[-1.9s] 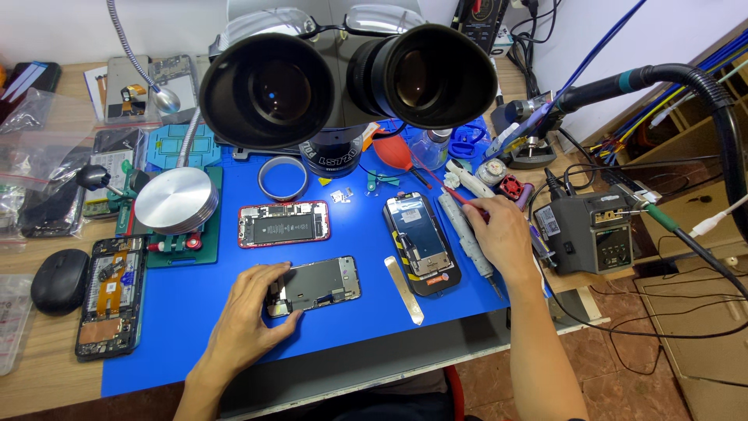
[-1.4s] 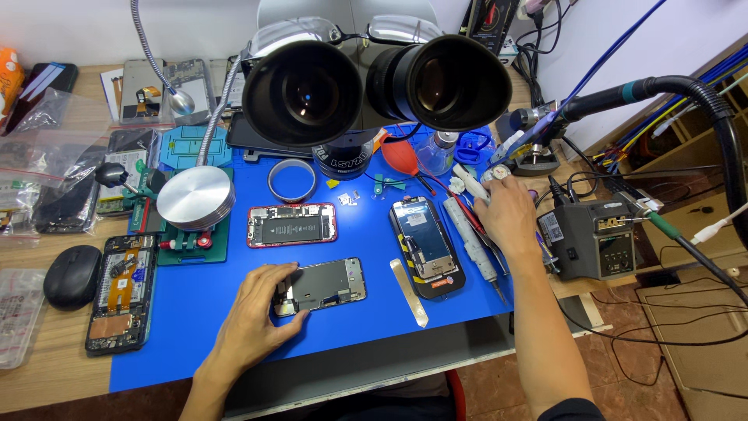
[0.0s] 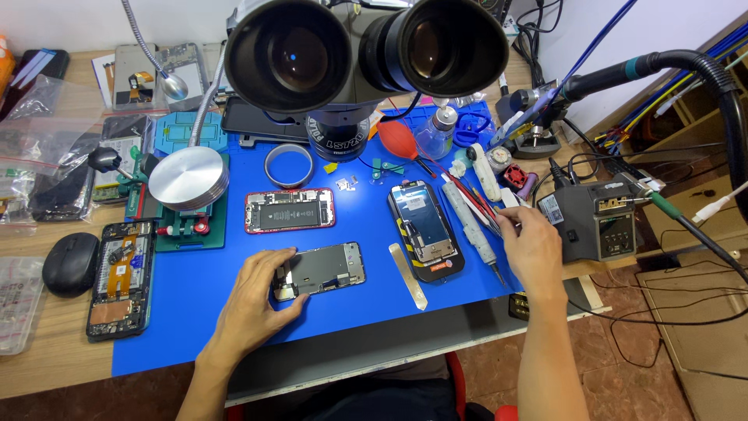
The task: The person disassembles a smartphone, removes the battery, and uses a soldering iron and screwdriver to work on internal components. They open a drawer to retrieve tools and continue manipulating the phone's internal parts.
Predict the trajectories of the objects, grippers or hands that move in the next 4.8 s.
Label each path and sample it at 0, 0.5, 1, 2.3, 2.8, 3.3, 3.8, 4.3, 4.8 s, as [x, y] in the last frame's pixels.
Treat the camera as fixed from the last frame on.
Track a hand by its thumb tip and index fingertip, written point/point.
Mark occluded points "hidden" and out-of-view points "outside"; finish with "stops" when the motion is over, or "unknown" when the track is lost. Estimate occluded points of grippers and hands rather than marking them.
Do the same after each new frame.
long flat white file: [513, 207] [518, 232] stops
right hand: [501, 219]/[501, 218] [477, 240]/[488, 228] [426, 281]/[460, 238] [382, 157]/[379, 153] [379, 162]/[375, 159] [372, 152]/[358, 155] [372, 164]/[377, 158] [375, 150]/[374, 152] [395, 239]/[435, 197]

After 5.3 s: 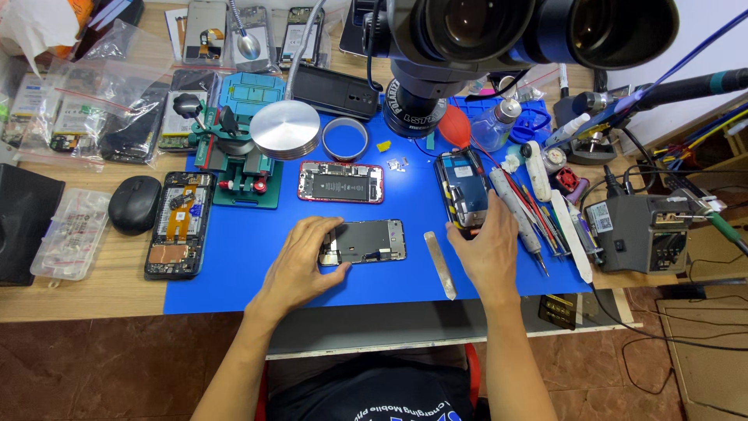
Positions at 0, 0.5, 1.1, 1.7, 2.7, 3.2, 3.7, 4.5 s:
flat metal pry blade: [439, 265] [441, 263] [436, 215] [424, 210] stops
slim precision screwdriver: hidden hidden hidden hidden [556, 242] [425, 241] [372, 271] [385, 263]
metal tweezers: hidden hidden hidden hidden hidden [453, 258] [399, 242] hidden
left hand: [345, 267]/[341, 222] [348, 268]/[344, 221] [349, 268]/[342, 218] [351, 266]/[346, 219] [350, 267]/[346, 219] [341, 249]/[343, 228] [372, 249]/[365, 247] [376, 240]/[379, 238]
right hand: [450, 228]/[492, 192] [456, 306]/[448, 279] [453, 236]/[453, 232] [557, 233]/[556, 228] [545, 244]/[555, 250] [437, 260]/[434, 270] [401, 253]/[390, 231] [384, 256]/[387, 245]

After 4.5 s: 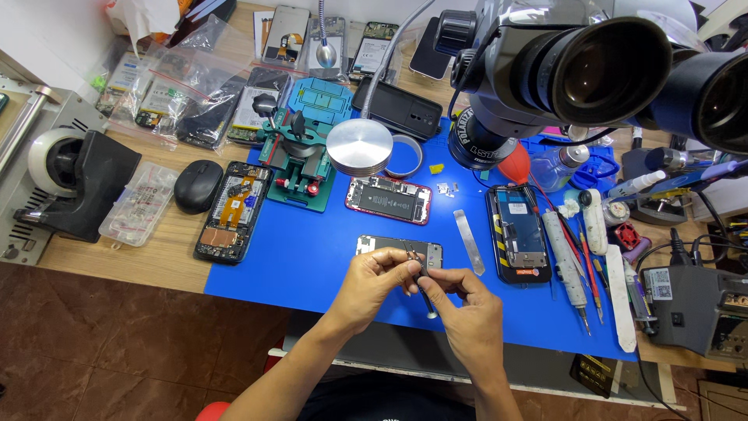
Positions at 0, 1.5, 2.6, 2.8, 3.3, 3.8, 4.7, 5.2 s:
phone display assembly with gray backplate: [400, 255] [400, 255] [400, 264] [402, 266] [353, 249] [356, 252] [363, 254] [362, 250]
slim precision screwdriver: [423, 290] [425, 281] [516, 254] [516, 253] hidden hidden [463, 249] [422, 235]
metal tweezers: hidden hidden [506, 244] [504, 242] [483, 222] [478, 217] [477, 226] [477, 226]
left hand: [418, 265]/[421, 263] [419, 263]/[423, 267] [406, 291]/[412, 243] [425, 261]/[417, 250] [335, 249]/[318, 205] [346, 263]/[315, 220] [351, 282]/[326, 219] [387, 273]/[387, 265]
right hand: [423, 283]/[427, 272] [423, 282]/[428, 271] [516, 264]/[505, 275] [516, 265]/[510, 266] [486, 235]/[486, 234] [479, 226]/[484, 214] [452, 254]/[465, 230] [416, 244]/[428, 224]

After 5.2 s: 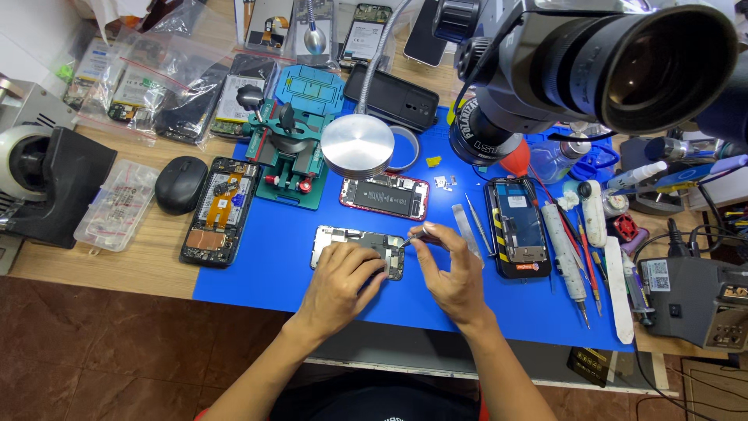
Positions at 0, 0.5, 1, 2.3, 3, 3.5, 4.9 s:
slim precision screwdriver: [421, 235] [419, 235] [423, 257] [407, 260] [405, 263] [475, 221] [484, 223]
right hand: [414, 244]/[427, 224] [414, 244]/[424, 225] [419, 265]/[431, 245] [408, 271]/[418, 252] [400, 275]/[405, 267] [465, 223]/[470, 211] [466, 245]/[469, 246]

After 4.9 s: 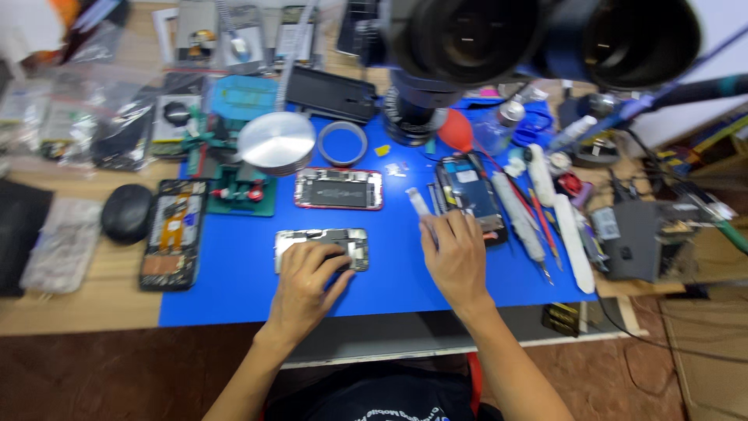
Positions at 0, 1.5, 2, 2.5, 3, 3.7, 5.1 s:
gray pen-shaped rotary tool: [519, 219] [519, 207] [445, 245] [385, 222] [384, 224] [382, 227] [382, 235]
right hand: [423, 224]/[425, 225] [520, 232]/[535, 220] [432, 272]/[420, 249] [356, 240]/[365, 227] [354, 241]/[363, 230] [353, 246]/[363, 234] [351, 248]/[359, 241]

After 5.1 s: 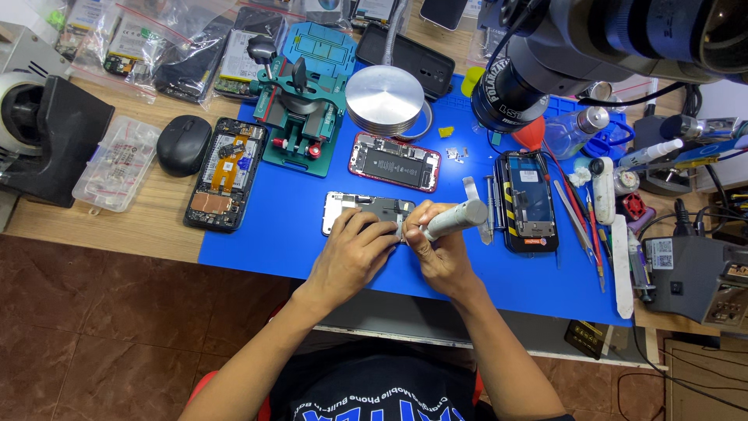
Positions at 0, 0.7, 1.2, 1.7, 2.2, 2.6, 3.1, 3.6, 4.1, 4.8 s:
gray pen-shaped rotary tool: [451, 221] [483, 217] [563, 241] [503, 222] [490, 198] [476, 188] [471, 189] [457, 190] stops
left hand: [390, 246]/[395, 239] [393, 244]/[396, 237] [407, 242]/[401, 241] [407, 238]/[401, 239] [387, 229]/[385, 235] [388, 224]/[396, 220] stops
right hand: [411, 228]/[420, 222] [440, 224]/[445, 215] [524, 236]/[525, 230] [462, 220]/[468, 216] [450, 198]/[457, 193] [437, 190]/[443, 184] [433, 192]/[438, 186] [418, 198]/[426, 193] stops

